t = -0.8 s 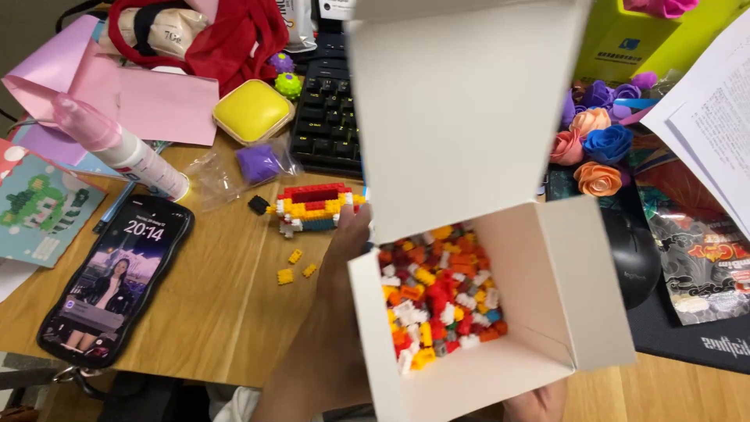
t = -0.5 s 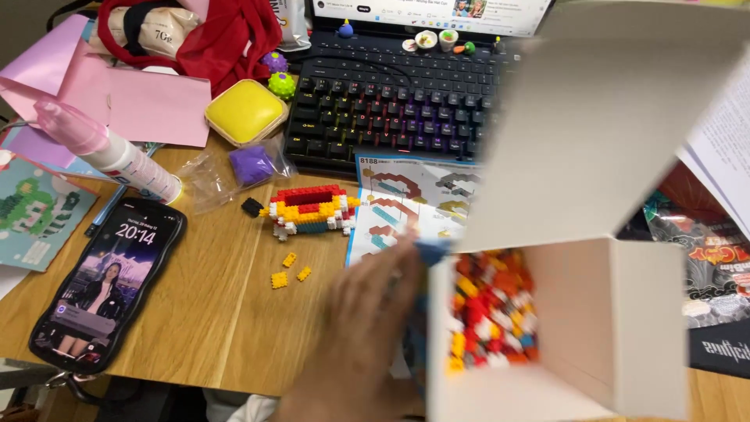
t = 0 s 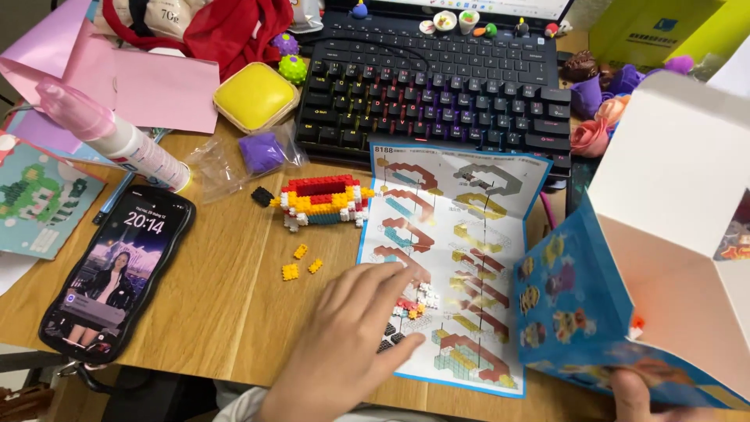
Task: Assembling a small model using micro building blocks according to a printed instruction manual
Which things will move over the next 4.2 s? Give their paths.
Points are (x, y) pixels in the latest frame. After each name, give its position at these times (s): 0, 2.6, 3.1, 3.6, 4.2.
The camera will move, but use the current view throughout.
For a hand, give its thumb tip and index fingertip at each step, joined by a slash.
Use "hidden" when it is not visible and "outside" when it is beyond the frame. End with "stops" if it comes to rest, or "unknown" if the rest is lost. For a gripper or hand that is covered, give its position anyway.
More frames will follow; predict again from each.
blue cardboard box of micro blocks: (639, 299) hidden (653, 290) stops
left hand: (421, 337)/(416, 272) (422, 298)/(418, 288) (421, 298)/(416, 284) (420, 309)/(416, 289) (422, 311)/(419, 290)

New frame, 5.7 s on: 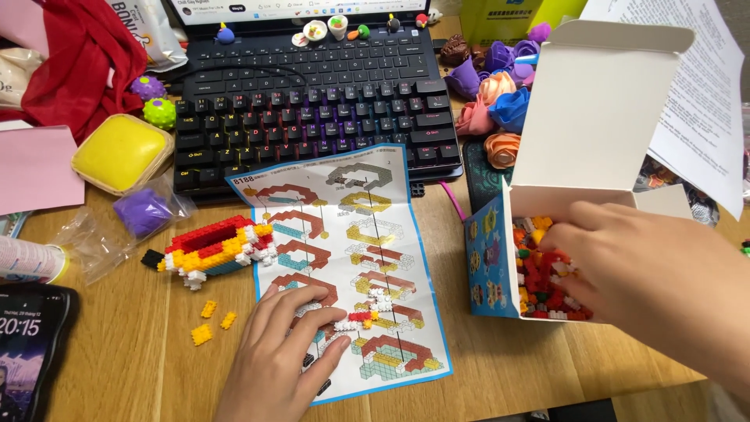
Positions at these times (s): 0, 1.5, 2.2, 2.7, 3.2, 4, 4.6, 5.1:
red micro brick: hidden (368, 378) (355, 336) (355, 343) (359, 357) (359, 358) (360, 337) (369, 342)
red stepped micro brick piece: hidden (385, 389) (344, 352) (346, 359) (345, 355) (348, 354) (353, 348) (365, 359)
left hand: (344, 338)/(339, 317) (337, 370)/(339, 344) (344, 366)/(333, 350) (349, 365)/(334, 357) (347, 351)/(337, 350) (339, 353)/(342, 344) (351, 358)/(346, 350) (361, 373)/(347, 376)
right hand: (566, 271)/(571, 262) (379, 397)/(403, 403) (362, 350)/(362, 328) (354, 360)/(360, 330) (348, 365)/(346, 350) (357, 355)/(353, 343) (370, 350)/(362, 337) (382, 355)/(370, 339)

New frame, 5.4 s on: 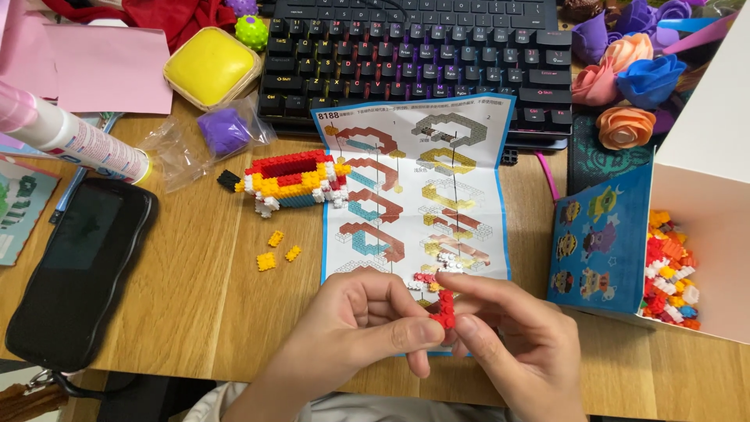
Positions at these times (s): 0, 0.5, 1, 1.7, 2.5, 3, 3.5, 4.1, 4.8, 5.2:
red micro brick: (445, 304) (451, 308) (442, 313) (452, 339) (444, 325) (468, 291) (460, 280) (429, 290) (399, 273) (401, 276)
red stepped micro brick piece: (441, 320) (443, 325) (424, 309) (430, 338) (429, 320) (458, 372) (400, 239) stops
left hand: (436, 332)/(422, 336) (437, 333)/(427, 336) (431, 322)/(426, 314) (437, 334)/(431, 330) (432, 311)/(415, 311) (446, 338)/(433, 354) (394, 243)/(396, 211) (418, 289)/(420, 280) (390, 274)/(393, 265) (395, 276)/(394, 268)
right hand: (456, 319)/(445, 282) (457, 329)/(451, 292) (441, 324)/(442, 313) (435, 336)/(445, 328) (436, 327)/(438, 320) (461, 299)/(466, 287) (464, 290)/(465, 277) (434, 302)/(432, 275) stops

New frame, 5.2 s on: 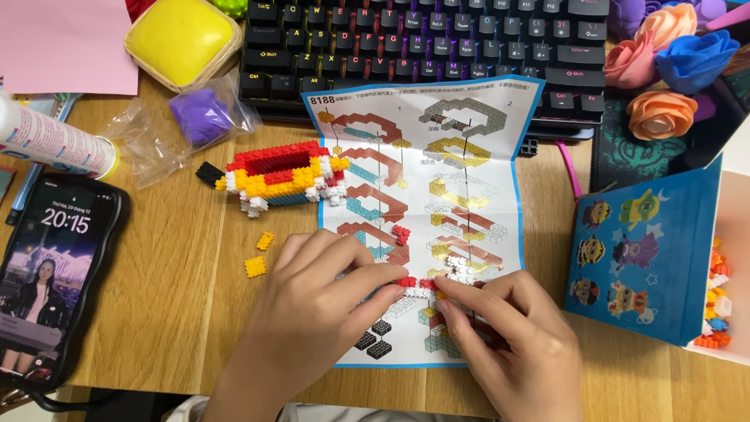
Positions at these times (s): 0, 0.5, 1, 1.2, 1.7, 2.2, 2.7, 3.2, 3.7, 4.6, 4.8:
small white, red and yellow block assembly: (434, 282) (432, 283) (431, 282) (429, 283) (429, 283) (437, 281) (442, 284) (443, 284) (448, 290) stops
left hand: (400, 282)/(400, 275) (399, 285)/(397, 278) (397, 284)/(398, 276) (397, 284)/(396, 275) (398, 277)/(387, 280) (398, 271)/(385, 287) (403, 277)/(387, 292) (397, 286)/(396, 281) (398, 296)/(399, 286) stops
right hand: (445, 306)/(442, 276) (446, 305)/(438, 277) (446, 305)/(436, 277) (444, 304)/(436, 275) (441, 303)/(436, 277) (425, 310)/(411, 282) (428, 304)/(412, 285) (425, 302)/(411, 287) (687, 316)/(695, 282) (729, 245)/(733, 246) (729, 257)/(724, 260)

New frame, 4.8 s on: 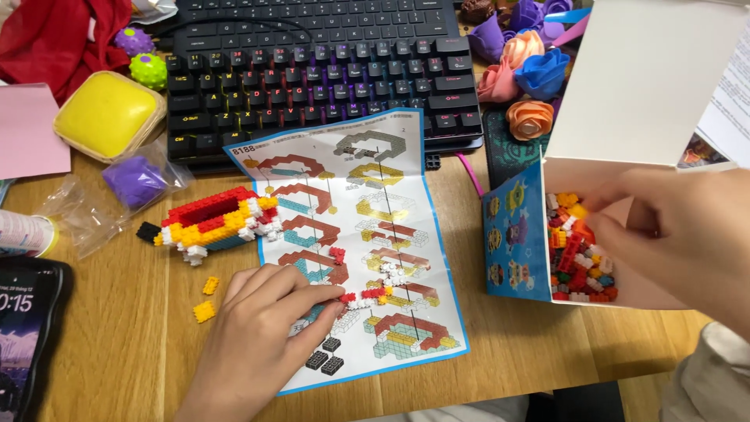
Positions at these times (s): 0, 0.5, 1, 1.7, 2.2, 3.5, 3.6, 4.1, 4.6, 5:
small white, red and yellow block assembly: (375, 292) (375, 292) (375, 292) (375, 292) (358, 290) (359, 293) (359, 294) (372, 281) (366, 289) (382, 292)
left hand: (337, 309)/(339, 295) (338, 309)/(339, 295) (342, 300)/(340, 291) (330, 291)/(324, 294) (325, 294)/(320, 295) (324, 290)/(330, 279) (325, 292)/(330, 279) (324, 287)/(333, 310) (335, 299)/(336, 316) (350, 313)/(335, 293)
right hand: (597, 218)/(596, 221) (576, 234)/(605, 261) unknown

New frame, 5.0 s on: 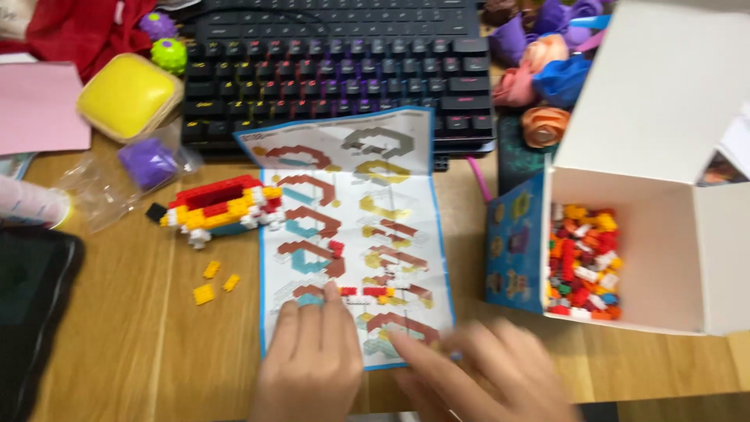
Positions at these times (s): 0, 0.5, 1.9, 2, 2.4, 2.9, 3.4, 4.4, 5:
red micro brick: (348, 292) (348, 292) (348, 292) (348, 292) (354, 292) (370, 293) stops
yellow micro brick: hidden hidden (344, 289) (344, 289) (342, 293) (360, 305) stops
yellow micro brick: hidden hidden hidden hidden hidden (440, 382) (381, 316) (385, 318) (374, 312)
left hand: (344, 308)/(332, 287) (338, 318)/(338, 285) (335, 289)/(335, 302) (336, 294)/(335, 301) (339, 291)/(332, 312) (360, 304)/(341, 313) (357, 309)/(345, 306) (359, 310)/(352, 310) (361, 307)/(338, 322)
right hand: (400, 341)/(392, 291) (587, 255)/(590, 271) (560, 241)/(572, 258) (552, 245)/(563, 243) (569, 253)/(587, 259) (513, 285)/(515, 252) (385, 324)/(386, 305) (392, 328)/(391, 302) (379, 317)/(380, 300)

